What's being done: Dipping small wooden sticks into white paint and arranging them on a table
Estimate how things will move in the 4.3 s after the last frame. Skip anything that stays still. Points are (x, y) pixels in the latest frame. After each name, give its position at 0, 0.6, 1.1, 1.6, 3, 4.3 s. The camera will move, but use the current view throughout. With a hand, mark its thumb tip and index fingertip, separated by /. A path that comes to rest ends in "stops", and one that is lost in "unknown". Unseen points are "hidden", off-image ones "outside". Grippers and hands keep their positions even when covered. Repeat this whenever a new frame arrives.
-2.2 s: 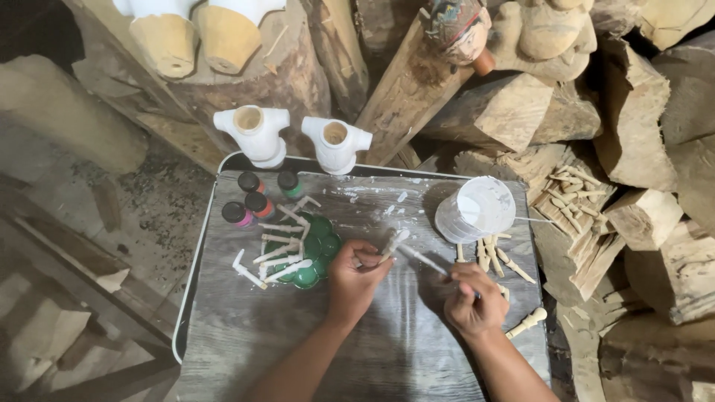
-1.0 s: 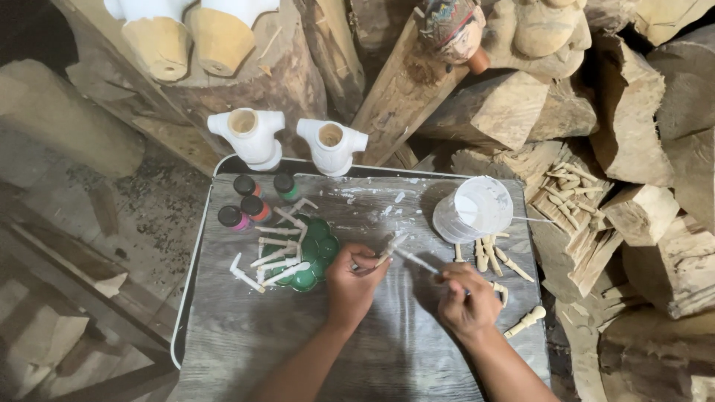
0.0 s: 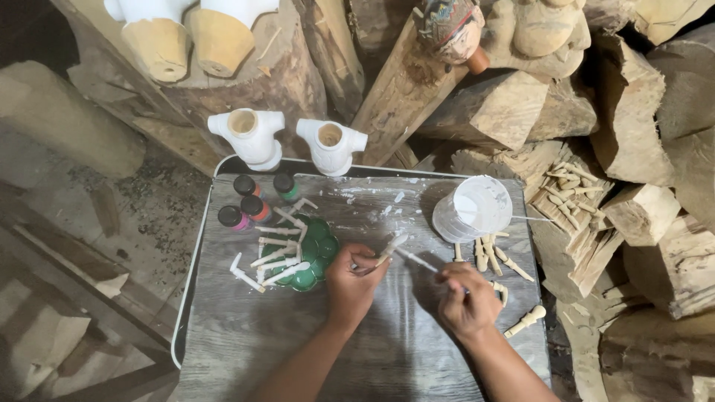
right hand: (454, 291)/(445, 284) (456, 289)/(449, 280) (458, 292)/(451, 284) (461, 288)/(454, 280) (469, 293)/(457, 285) (463, 288)/(455, 279)

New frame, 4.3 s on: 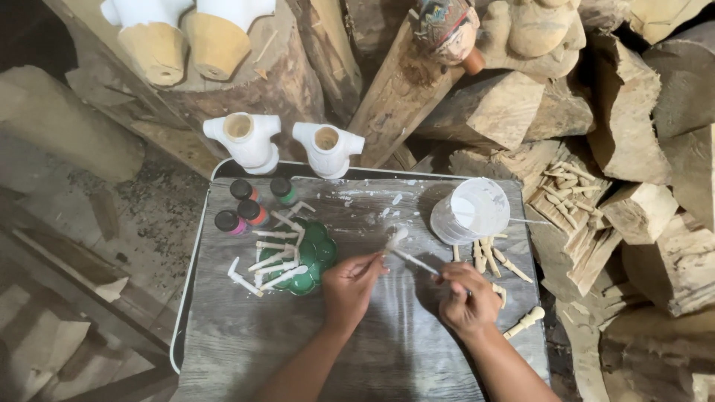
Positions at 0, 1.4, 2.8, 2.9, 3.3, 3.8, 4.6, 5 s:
thin paintbrush: (430, 270) (426, 276) (437, 272) (431, 269) (440, 264) (429, 275) (444, 265) (433, 276)
left hand: (384, 263)/(382, 254) (382, 260)/(380, 252) (383, 260)/(382, 251) (381, 259)/(381, 251) (378, 256)/(380, 254) (375, 257)/(381, 256) stops
right hand: (460, 290)/(451, 280) (450, 297)/(444, 285) (468, 292)/(457, 282) (461, 288)/(451, 278) (469, 287)/(458, 277) (463, 296)/(454, 285) (476, 287)/(463, 279) (471, 293)/(456, 287)

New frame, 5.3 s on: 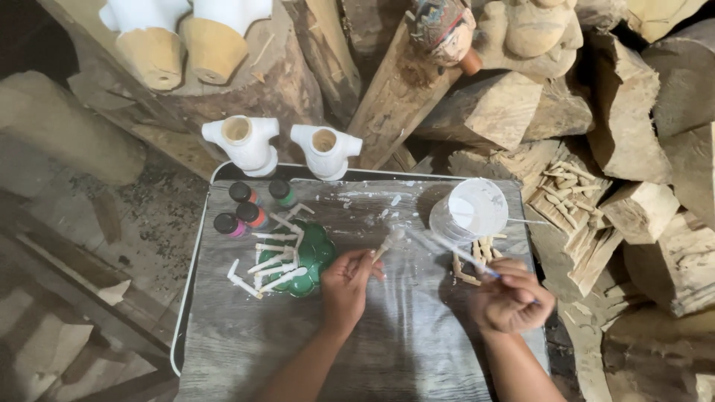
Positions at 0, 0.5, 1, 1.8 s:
thin paintbrush: (480, 266) (499, 227) (508, 227) (511, 254)
right hand: (524, 293)/(513, 284) (519, 233)/(507, 233) (533, 241)/(522, 233) (554, 280)/(539, 272)

